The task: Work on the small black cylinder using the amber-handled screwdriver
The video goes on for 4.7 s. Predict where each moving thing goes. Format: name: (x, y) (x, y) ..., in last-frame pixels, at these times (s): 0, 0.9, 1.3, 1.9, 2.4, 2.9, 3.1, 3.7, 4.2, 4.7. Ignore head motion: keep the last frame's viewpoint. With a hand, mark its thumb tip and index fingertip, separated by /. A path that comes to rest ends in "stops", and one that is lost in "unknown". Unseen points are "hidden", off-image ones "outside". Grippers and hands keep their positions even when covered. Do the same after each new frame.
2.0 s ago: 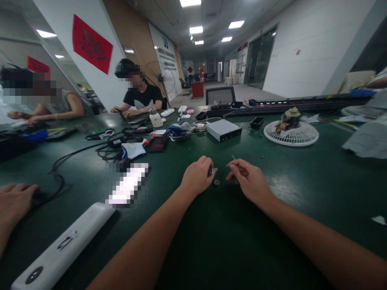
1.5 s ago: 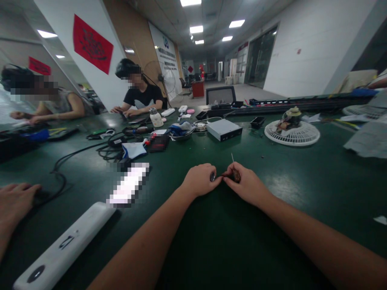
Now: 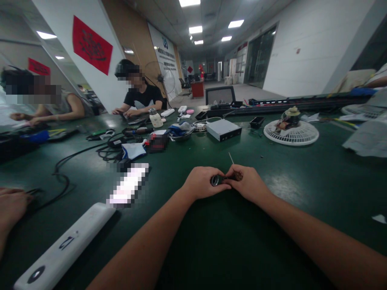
small black cylinder: (215, 180) (218, 174) (219, 174) (220, 176) (210, 170) stops
amber-handled screwdriver: (235, 169) (236, 167) (239, 165) (237, 167) (232, 170) (232, 175) (232, 178) (232, 173) (232, 175) (232, 177)
left hand: (229, 188)/(224, 179) (217, 177)/(224, 169) (222, 180)/(225, 170) (217, 179)/(225, 172) (210, 171)/(211, 167) stops
right hand: (225, 181)/(226, 181) (226, 174)/(223, 174) (228, 173)/(228, 175) (224, 178)/(227, 176) (231, 167)/(222, 166) (229, 173)/(220, 177) (229, 174)/(220, 179) (231, 169)/(222, 173) (230, 170)/(220, 174) (230, 169)/(222, 176)

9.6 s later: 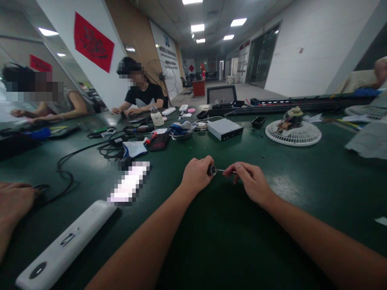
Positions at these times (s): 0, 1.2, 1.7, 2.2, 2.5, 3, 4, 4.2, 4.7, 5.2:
small black cylinder: (211, 170) (211, 170) (213, 171) (212, 170) (212, 171) (213, 173) (212, 169) (211, 169) (213, 175) (217, 175)
amber-handled screwdriver: (233, 172) (232, 172) (233, 172) (233, 168) (232, 172) (234, 171) (233, 169) (238, 165) (231, 170) (237, 164)
left hand: (211, 170)/(212, 167) (216, 171)/(214, 168) (217, 172)/(218, 168) (217, 170)/(215, 169) (215, 170)/(215, 170) (216, 173)/(215, 171) (216, 172)/(213, 169) (216, 171)/(212, 168) (219, 178)/(214, 176) (216, 180)/(219, 172)
right hand: (233, 163)/(225, 172) (232, 165)/(225, 175) (235, 161)/(227, 173) (238, 158)/(230, 169) (236, 160)/(229, 172) (234, 160)/(229, 171) (230, 164)/(228, 172) (234, 162)/(229, 170) (224, 186)/(227, 181) (226, 179)/(232, 177)

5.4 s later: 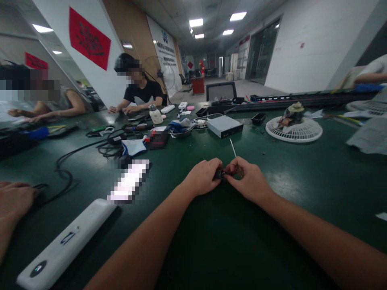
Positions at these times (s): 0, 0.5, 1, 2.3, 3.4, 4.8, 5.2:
small black cylinder: (218, 173) (221, 176) (219, 173) (210, 168) stops
amber-handled screwdriver: (237, 160) (241, 158) (238, 163) (234, 173) (235, 176) (234, 172) (234, 172)
left hand: (218, 178)/(220, 170) (226, 182)/(228, 173) (225, 177)/(224, 168) (210, 168)/(210, 166) stops
right hand: (227, 176)/(231, 173) (229, 173)/(233, 168) (227, 172)/(231, 170) (231, 169)/(222, 176) stops

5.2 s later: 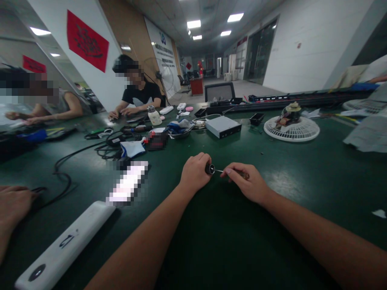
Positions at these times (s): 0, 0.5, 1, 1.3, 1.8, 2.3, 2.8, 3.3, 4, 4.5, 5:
small black cylinder: (209, 168) (209, 168) (209, 165) (207, 161) (207, 163) (210, 167) (213, 168) (216, 171) (218, 174) (210, 164) (209, 166)
amber-handled screwdriver: (232, 172) (233, 173) (236, 165) (226, 170) (225, 170) (233, 162) (240, 156) (238, 157) (236, 158) (235, 162) (231, 172)
small round metal disc: hidden (217, 182) (217, 182) (216, 184) (219, 185) (221, 177) (223, 169) hidden hidden hidden hidden
left hand: (208, 169)/(209, 167) (208, 169)/(210, 167) (211, 168)/(211, 163) (212, 165)/(208, 159) (206, 167)/(209, 159) (206, 168)/(212, 160) (213, 169)/(216, 162) (218, 175)/(221, 167) (219, 177)/(223, 170) (210, 167)/(211, 162) (209, 167)/(211, 165)
right hand: (225, 171)/(222, 178) (226, 171)/(224, 180) (229, 165)/(225, 171) (219, 184)/(220, 181) (221, 189)/(221, 182) (225, 177)/(229, 173) (228, 171)/(234, 169) (228, 172)/(232, 169) (225, 174)/(229, 169) (236, 165)/(227, 162) (228, 172)/(221, 174)

